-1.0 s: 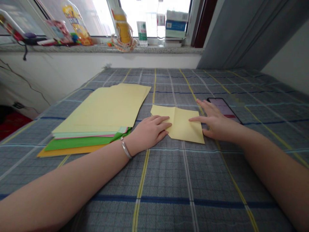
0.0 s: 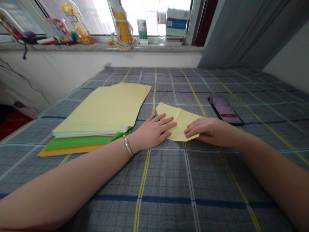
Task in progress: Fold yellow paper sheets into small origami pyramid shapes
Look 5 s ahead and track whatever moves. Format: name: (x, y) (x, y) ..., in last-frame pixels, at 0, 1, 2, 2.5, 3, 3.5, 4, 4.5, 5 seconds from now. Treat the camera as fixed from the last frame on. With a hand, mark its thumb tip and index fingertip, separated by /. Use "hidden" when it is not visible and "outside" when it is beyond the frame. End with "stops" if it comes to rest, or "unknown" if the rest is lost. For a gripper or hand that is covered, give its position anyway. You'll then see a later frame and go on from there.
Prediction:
left hand: (172, 133)/(178, 124) (170, 130)/(173, 119) (164, 132)/(174, 119) (173, 134)/(175, 119) (174, 133)/(179, 125) (175, 130)/(179, 122) (177, 129)/(180, 120) (176, 134)/(179, 120) (173, 136)/(176, 117)
right hand: (194, 136)/(186, 139) (183, 121)/(189, 126) (182, 121)/(188, 125) (183, 122)/(187, 123) (184, 122)/(185, 118) (183, 121)/(182, 120) (183, 135)/(178, 136) (183, 139)/(175, 140) (186, 133)/(187, 134)

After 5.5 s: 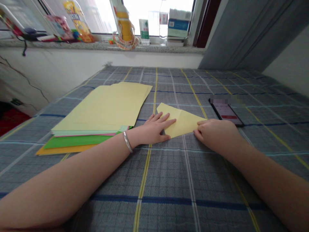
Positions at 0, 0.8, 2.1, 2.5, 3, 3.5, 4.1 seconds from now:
folded yellow paper sheet: (179, 121) (178, 120) (178, 117) (178, 117) (178, 113) (178, 111) (183, 109)
left hand: (169, 138)/(176, 120) (166, 138)/(177, 121) (179, 132)/(174, 132) (177, 129)/(173, 131) (168, 117)/(167, 120) (165, 115)/(165, 118) (169, 118)/(168, 120)
right hand: (196, 129)/(201, 133) (186, 135)/(182, 135) (183, 130)/(181, 132) (188, 127)/(186, 129) (202, 119)/(201, 120) (209, 115)/(208, 116) (197, 123)/(198, 119)

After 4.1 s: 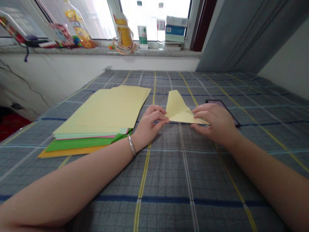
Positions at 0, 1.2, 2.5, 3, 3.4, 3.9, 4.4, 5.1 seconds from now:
folded yellow paper sheet: (180, 111) (177, 122) (186, 122) (185, 126) (183, 124) (181, 122) (178, 127) (173, 129)
left hand: (167, 120)/(167, 121) (177, 139)/(170, 136) (164, 121)/(162, 123) (159, 128)/(171, 122) (169, 133)/(178, 127) (164, 125)/(167, 122) (164, 123)/(170, 120) (166, 131)/(176, 120)
right hand: (194, 124)/(195, 120) (184, 133)/(184, 134) (198, 111)/(197, 105) (193, 118)/(189, 118) (193, 119)/(186, 115) (192, 124)/(181, 120) (187, 133)/(182, 132) (181, 142)/(174, 133)

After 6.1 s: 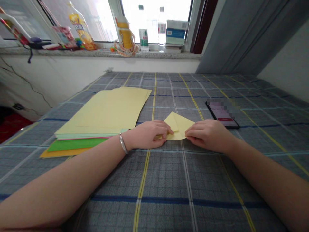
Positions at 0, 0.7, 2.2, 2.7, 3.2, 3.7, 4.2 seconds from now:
left hand: (164, 140)/(165, 142) (173, 143)/(175, 139) (178, 145)/(181, 135) (175, 141)/(176, 138) (169, 133)/(165, 135) (167, 128)/(166, 127) (166, 128)/(167, 126)
right hand: (189, 137)/(188, 138) (185, 139)/(188, 139) (186, 138)/(188, 138) (182, 141)/(180, 140) (185, 134)/(186, 135) (182, 125)/(183, 127) (181, 125)/(182, 126)

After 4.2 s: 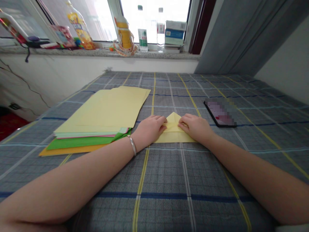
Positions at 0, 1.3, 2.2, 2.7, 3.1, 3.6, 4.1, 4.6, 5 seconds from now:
left hand: (165, 127)/(165, 124) (176, 148)/(185, 132) (177, 149)/(186, 132) (178, 148)/(185, 131) (183, 149)/(187, 132) (182, 147)/(187, 130) (182, 147)/(184, 127) (177, 144)/(185, 129) (177, 143)/(185, 129)
right hand: (179, 124)/(180, 125) (195, 125)/(194, 120) (196, 128)/(196, 124) (195, 129)/(195, 122) (195, 128)/(196, 123) (196, 128)/(197, 125) (187, 130)/(183, 130) (188, 132)/(183, 134) (190, 132)/(189, 135)

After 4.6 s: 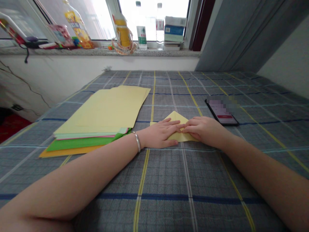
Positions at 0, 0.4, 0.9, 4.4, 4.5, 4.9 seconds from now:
right hand: (189, 132)/(184, 134) (191, 132)/(190, 135) (205, 130)/(206, 137) (198, 127)/(187, 117) (197, 127)/(187, 119) (189, 122)/(186, 118)

